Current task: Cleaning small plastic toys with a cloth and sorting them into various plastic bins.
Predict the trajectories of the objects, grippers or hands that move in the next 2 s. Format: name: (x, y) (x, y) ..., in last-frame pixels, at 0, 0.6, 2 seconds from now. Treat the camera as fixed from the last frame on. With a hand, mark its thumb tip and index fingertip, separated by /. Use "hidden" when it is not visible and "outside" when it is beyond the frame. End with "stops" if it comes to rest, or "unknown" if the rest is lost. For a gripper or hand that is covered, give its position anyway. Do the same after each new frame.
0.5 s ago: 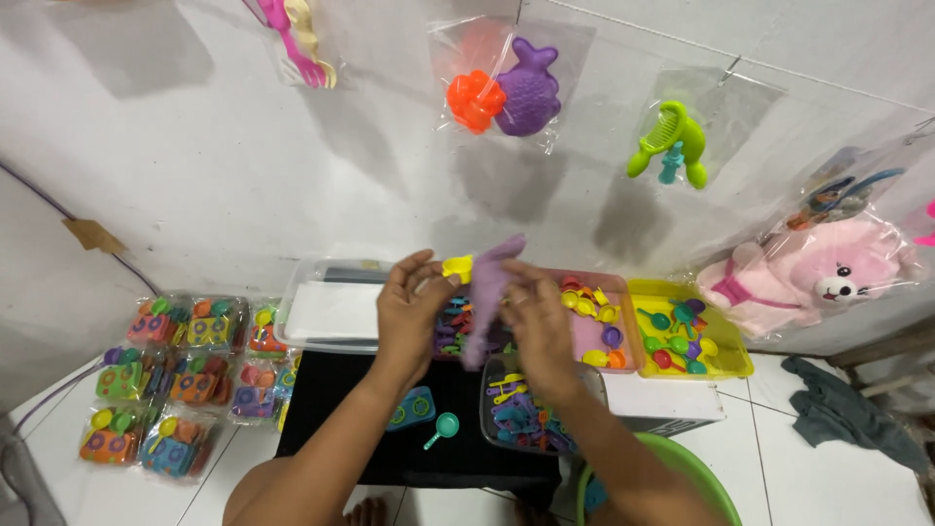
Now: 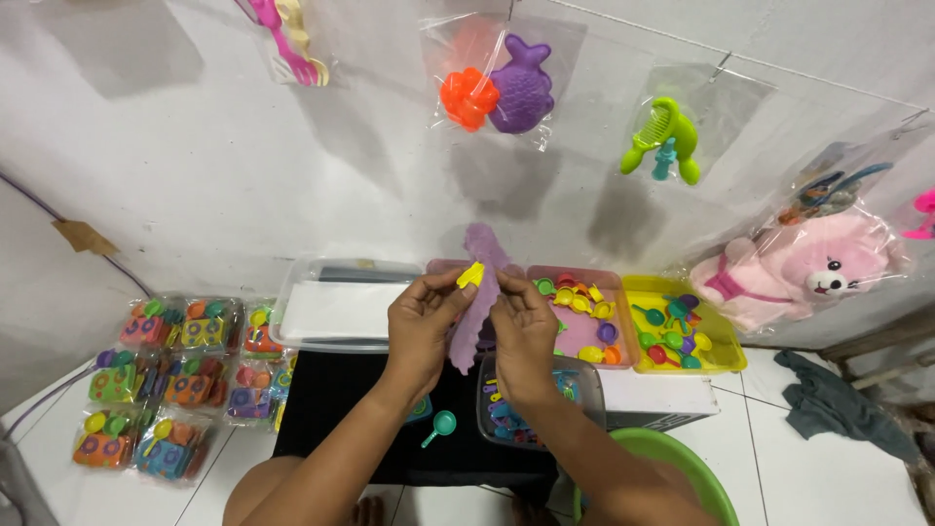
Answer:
small yellow plastic toy: (470, 276) (485, 289) (482, 299)
light purple cloth: (478, 297) (500, 312) (491, 310)
left hand: (477, 290)/(466, 274) (493, 312)/(484, 286) (489, 320)/(495, 283)
right hand: (492, 300)/(497, 274) (508, 283)/(507, 276) (498, 287)/(501, 269)

